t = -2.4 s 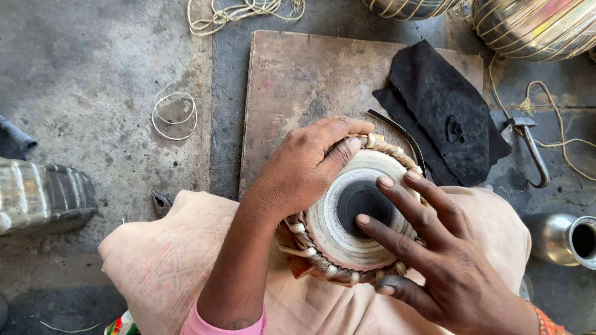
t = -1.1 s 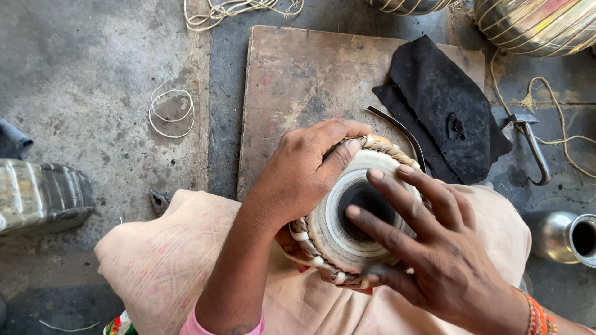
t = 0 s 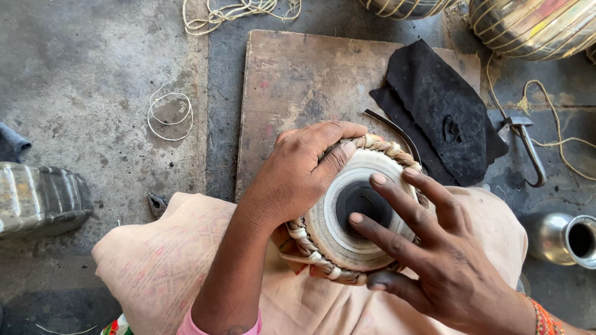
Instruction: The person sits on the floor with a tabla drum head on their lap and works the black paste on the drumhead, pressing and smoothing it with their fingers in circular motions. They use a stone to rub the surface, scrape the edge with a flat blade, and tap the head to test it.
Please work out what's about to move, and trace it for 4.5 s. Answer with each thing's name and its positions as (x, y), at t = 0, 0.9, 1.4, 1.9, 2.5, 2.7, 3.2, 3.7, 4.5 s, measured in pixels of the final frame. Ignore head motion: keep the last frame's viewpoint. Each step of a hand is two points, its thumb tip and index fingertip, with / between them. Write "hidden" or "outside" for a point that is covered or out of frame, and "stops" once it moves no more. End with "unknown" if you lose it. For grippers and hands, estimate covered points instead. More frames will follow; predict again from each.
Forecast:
left hand: (349, 148)/(362, 130) (344, 146)/(357, 128) (335, 139)/(329, 134) (345, 148)/(354, 130) (334, 140)/(321, 121) (347, 140)/(353, 118) (339, 142)/(354, 129) (344, 142)/(351, 122) (339, 135)/(325, 113)
right hand: (372, 285)/(358, 219) (365, 289)/(354, 221) (381, 262)/(376, 198) (367, 283)/(352, 218) (378, 274)/(368, 209) (369, 285)/(356, 219) (377, 258)/(367, 197) (371, 287)/(358, 220) (382, 268)/(370, 209)

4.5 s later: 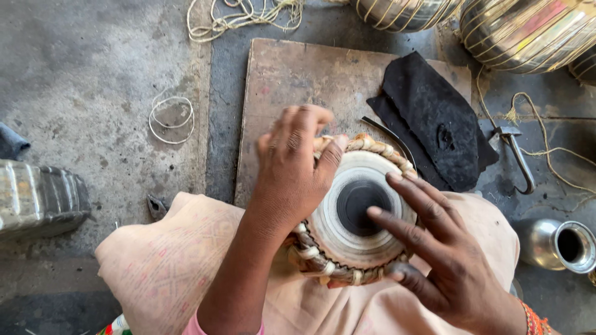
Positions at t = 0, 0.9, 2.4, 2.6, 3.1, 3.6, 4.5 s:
left hand: (339, 139)/(326, 117) (338, 145)/(319, 133) (350, 153)/(353, 139) (343, 147)/(337, 142) (348, 156)/(359, 136) (333, 144)/(318, 137) (332, 145)/(334, 132)
right hand: (381, 269)/(369, 210) (386, 260)/(377, 200) (365, 277)/(356, 209) (377, 265)/(372, 202) (360, 281)/(351, 212) (382, 260)/(376, 200) (378, 258)/(375, 198)

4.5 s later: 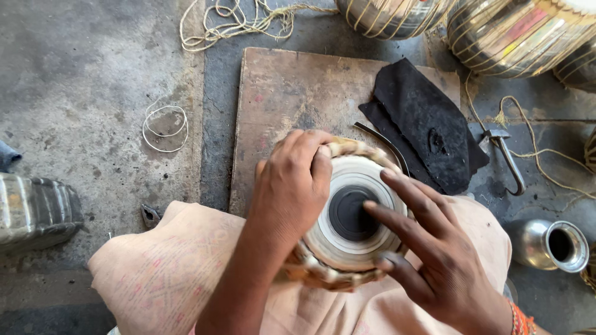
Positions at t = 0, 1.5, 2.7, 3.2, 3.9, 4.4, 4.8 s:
left hand: (325, 150)/(327, 138) (337, 161)/(349, 140) (336, 155)/(339, 146) (339, 156)/(345, 136) (324, 152)/(331, 141) (334, 158)/(340, 138) (334, 158)/(341, 141)
right hand: (372, 262)/(368, 202) (359, 283)/(346, 217) (363, 264)/(362, 204) (356, 288)/(346, 221) (369, 256)/(368, 201) (358, 289)/(346, 223) (357, 274)/(343, 213)

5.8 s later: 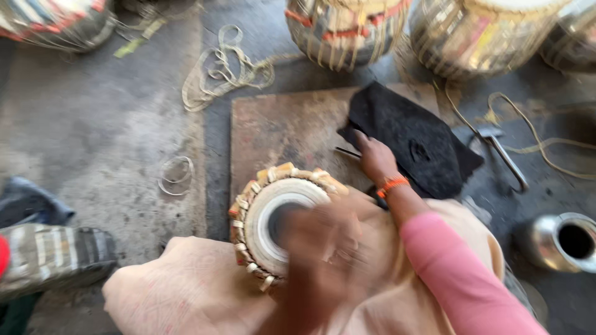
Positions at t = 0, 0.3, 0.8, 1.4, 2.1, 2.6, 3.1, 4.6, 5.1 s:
flat curved metal blade: (356, 154) (446, 129) (424, 155) (415, 153) (416, 159) (438, 156) (420, 141) (314, 198) (316, 237)
left hand: (356, 221)/(355, 199) (415, 194)/(412, 158) (413, 165)/(413, 146) (404, 160)/(414, 138) (410, 162)/(420, 138) (409, 175)/(410, 167) (421, 169)/(412, 169) (267, 253)/(265, 225) (271, 288)/(276, 253)
right hand: (369, 145)/(358, 117) (417, 134)/(441, 98) (446, 143)/(441, 143) (441, 150)/(440, 156) (453, 155)/(442, 150) (454, 158)/(452, 153) (427, 136)/(420, 138) (370, 233)/(357, 205) (358, 250)/(345, 218)

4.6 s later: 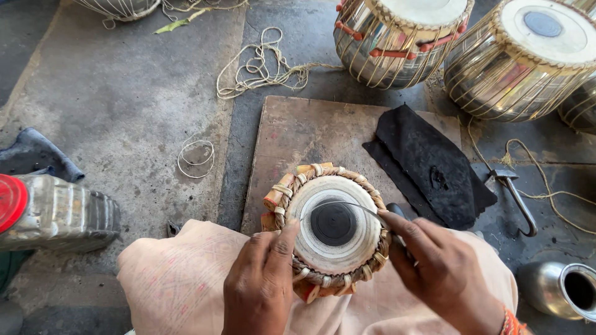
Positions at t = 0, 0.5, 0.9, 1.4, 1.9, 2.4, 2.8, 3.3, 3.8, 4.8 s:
flat curved metal blade: (343, 202) (339, 241) (340, 222) (426, 195) (441, 189) (388, 191) (387, 196) (392, 194) (413, 169) (422, 180)
black cloth piece: (428, 166) (428, 166) (428, 166) (428, 166) (428, 166) (428, 166) (431, 166) (430, 167) (411, 164) (411, 164)
left hand: (284, 249)/(291, 220) (281, 286)/(293, 252) (281, 262)/(298, 228) (375, 265)/(374, 256) (412, 242)/(410, 237) (379, 230)/(377, 229) (379, 236)/(377, 234) (389, 233)/(385, 231) (455, 313)/(441, 266) (322, 175)/(328, 164)
right hand: (390, 247)/(384, 216) (378, 261)/(375, 226) (398, 255)/(401, 225) (454, 248)/(452, 226) (438, 201)/(436, 199) (429, 165)/(435, 168) (435, 157)/(448, 145) (418, 171)/(414, 170) (423, 187)/(430, 168) (355, 273)/(343, 222)

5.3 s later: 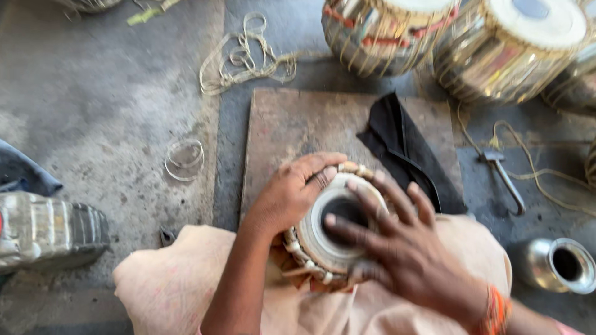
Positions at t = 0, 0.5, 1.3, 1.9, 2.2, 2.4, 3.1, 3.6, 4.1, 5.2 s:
small tabla drum with braided rim and wooden pegs: (339, 223) (337, 225) (335, 229) (334, 233) (336, 231) (332, 231) (331, 225) (329, 230) stops
left hand: (333, 173)/(342, 159) (316, 171)/(310, 153) (331, 175)/(334, 162) (332, 181)/(336, 164) (333, 182)/(336, 169) (331, 181)/(334, 168) (315, 176)/(306, 164) (323, 176)/(327, 165) (319, 173)/(321, 163) (315, 176)/(324, 162)
right hand: (360, 275)/(339, 227) (362, 271)/(348, 218) (352, 271)/(341, 218) (356, 294)/(334, 240) (358, 287)/(343, 230) (352, 284)/(338, 230) (349, 260)/(344, 207) (352, 275)/(338, 225) (345, 275)/(341, 219) (344, 275)/(338, 219)

